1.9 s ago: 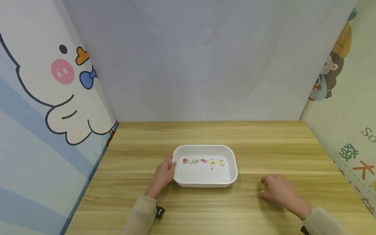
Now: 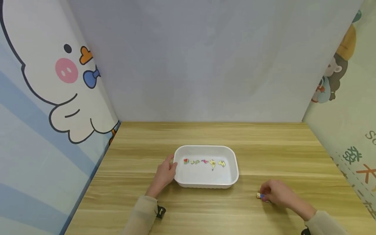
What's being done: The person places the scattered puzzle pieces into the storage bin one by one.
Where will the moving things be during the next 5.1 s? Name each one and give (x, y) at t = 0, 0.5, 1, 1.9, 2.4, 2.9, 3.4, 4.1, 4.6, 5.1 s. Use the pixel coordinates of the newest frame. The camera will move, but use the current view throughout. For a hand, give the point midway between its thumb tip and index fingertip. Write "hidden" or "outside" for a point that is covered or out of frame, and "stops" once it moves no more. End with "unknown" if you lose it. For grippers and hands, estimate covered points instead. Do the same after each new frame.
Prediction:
small purple and pink puzzle piece: (263, 196) (258, 193) (254, 182) (231, 167) (217, 164) (206, 165) (199, 169) (193, 175) stops
right hand: (255, 192) (250, 185) (247, 176) (225, 163) (212, 159) (203, 160) (198, 164) (191, 170) stops

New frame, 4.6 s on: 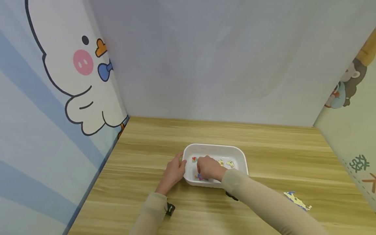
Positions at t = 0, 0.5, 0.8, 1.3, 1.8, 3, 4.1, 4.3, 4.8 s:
right hand: (198, 170) (199, 171) (200, 171) (203, 167) (207, 163) (238, 156) (270, 178) (278, 184) (286, 188)

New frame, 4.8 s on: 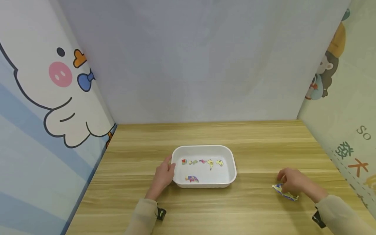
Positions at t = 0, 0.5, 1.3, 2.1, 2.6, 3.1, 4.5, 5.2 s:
large yellow and blue puzzle piece: (285, 193) (284, 192) (284, 192) (276, 192) (265, 186) (252, 170) (220, 159) (211, 166)
right hand: (273, 181) (272, 186) (271, 183) (264, 177) (261, 174) (251, 162) (223, 154) (213, 162)

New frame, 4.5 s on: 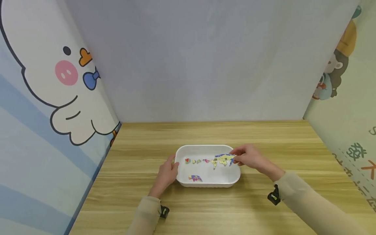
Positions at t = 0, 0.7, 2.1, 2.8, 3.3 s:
large yellow and blue puzzle piece: (224, 159) (215, 166) (216, 174) stops
right hand: (227, 154) (217, 162) (217, 168) stops

